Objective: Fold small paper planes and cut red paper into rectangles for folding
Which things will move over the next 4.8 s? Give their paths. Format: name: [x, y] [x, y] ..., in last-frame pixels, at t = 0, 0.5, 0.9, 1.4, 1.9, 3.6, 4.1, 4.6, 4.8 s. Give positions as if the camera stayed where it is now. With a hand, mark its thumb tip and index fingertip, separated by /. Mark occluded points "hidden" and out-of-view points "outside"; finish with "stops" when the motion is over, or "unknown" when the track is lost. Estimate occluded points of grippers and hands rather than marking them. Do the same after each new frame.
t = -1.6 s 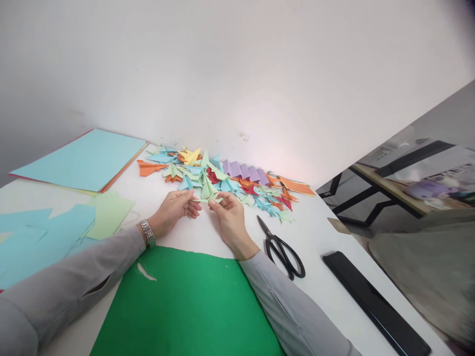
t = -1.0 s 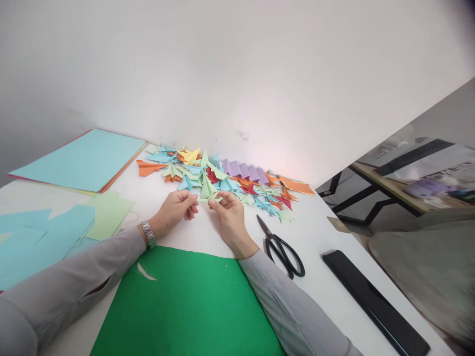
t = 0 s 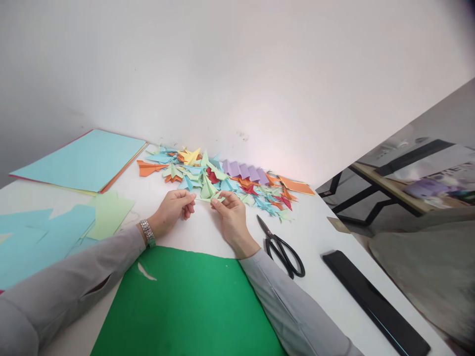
small light green paper plane: [207, 200] [207, 200] [207, 201] [207, 201] [208, 203] [207, 207] stops
left hand: [198, 195]/[193, 205] [199, 201]/[195, 200] [204, 203]/[198, 203] [204, 202]/[198, 204] [209, 208]/[203, 205] [205, 205]/[201, 211] [208, 209]/[201, 213] [210, 211]/[204, 206] [208, 214]/[202, 204]
right hand: [212, 199]/[218, 195] [213, 198]/[219, 195] [211, 198]/[218, 196] [210, 199]/[216, 196] [204, 205]/[213, 188] unknown

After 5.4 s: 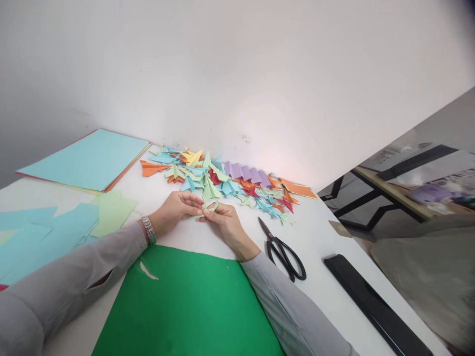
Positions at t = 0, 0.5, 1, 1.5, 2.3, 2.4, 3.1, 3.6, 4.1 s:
left hand: [205, 214]/[201, 204] [205, 211]/[203, 203] [208, 206]/[201, 210] [205, 201]/[201, 210] [209, 207]/[208, 208] [208, 206]/[207, 206] [210, 212]/[210, 208] [209, 215]/[207, 220] [211, 221]/[206, 224]
right hand: [203, 210]/[204, 215] [201, 209]/[202, 215] [200, 210]/[203, 217] [197, 212]/[203, 219] [208, 203]/[209, 208] [208, 203]/[209, 210] [206, 207]/[211, 209] [204, 209]/[212, 215] [204, 208]/[214, 216]

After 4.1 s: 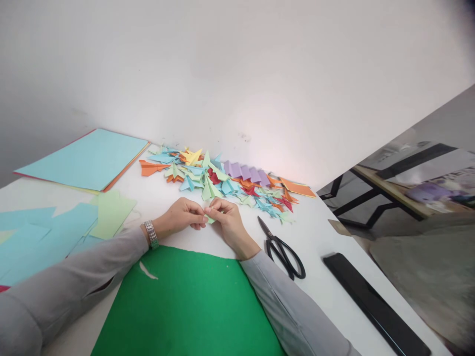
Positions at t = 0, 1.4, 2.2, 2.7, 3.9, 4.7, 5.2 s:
small light green paper plane: [209, 216] [207, 208] [208, 207] [202, 199] stops
left hand: [210, 220]/[206, 224] [208, 210]/[202, 214] [207, 213]/[199, 216] [208, 205]/[201, 201] [209, 204]/[201, 208] stops
right hand: [204, 208]/[214, 216] [205, 205]/[209, 213] [221, 193]/[212, 206] [211, 199]/[210, 206] [216, 197]/[216, 208] [208, 207]/[208, 213] [214, 200]/[214, 207]

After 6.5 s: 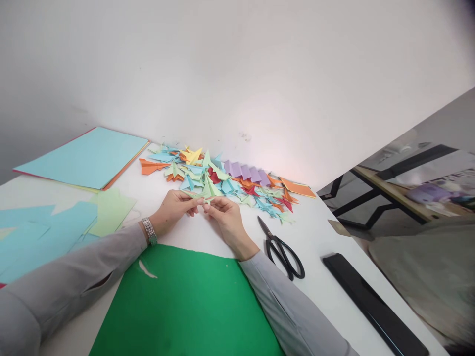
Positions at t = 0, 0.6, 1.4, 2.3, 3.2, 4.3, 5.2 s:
left hand: [208, 201]/[202, 208] [208, 203]/[202, 211] [205, 191]/[197, 198] [206, 196]/[199, 196] stops

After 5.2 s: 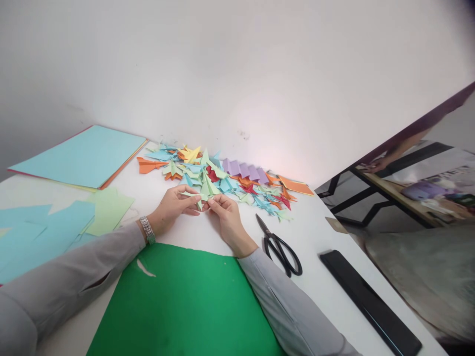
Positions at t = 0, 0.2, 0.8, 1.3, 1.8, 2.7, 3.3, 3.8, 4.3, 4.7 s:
right hand: [207, 198]/[209, 206] [207, 199]/[209, 205] [213, 193]/[210, 204] [205, 201]/[209, 198] [207, 199]/[212, 199] [210, 199]/[211, 198] [204, 202]/[208, 200] [208, 199]/[206, 196] [206, 198]/[206, 199] [206, 198]/[207, 202]

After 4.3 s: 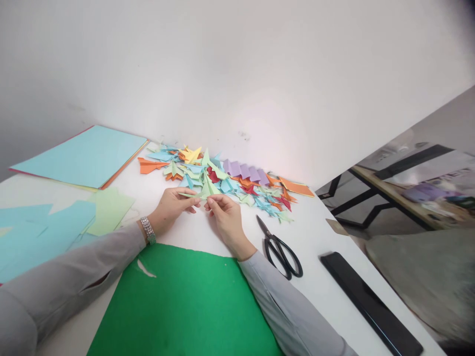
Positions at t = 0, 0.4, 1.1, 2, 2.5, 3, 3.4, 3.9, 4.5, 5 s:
left hand: [208, 200]/[199, 197] [206, 201]/[199, 197] [208, 203]/[201, 199] [205, 203]/[202, 200] [208, 202]/[202, 199] [201, 193]/[195, 190] [201, 192]/[199, 188] [203, 199]/[204, 189] [208, 203]/[207, 190] [206, 202]/[207, 196]
right hand: [207, 198]/[207, 200] [207, 198]/[208, 202] [208, 199]/[207, 204] [211, 198]/[212, 193] [219, 194]/[218, 192] [213, 194]/[211, 213] [211, 191]/[207, 207] [205, 192]/[201, 206] [209, 199]/[200, 203] [205, 205]/[198, 196]

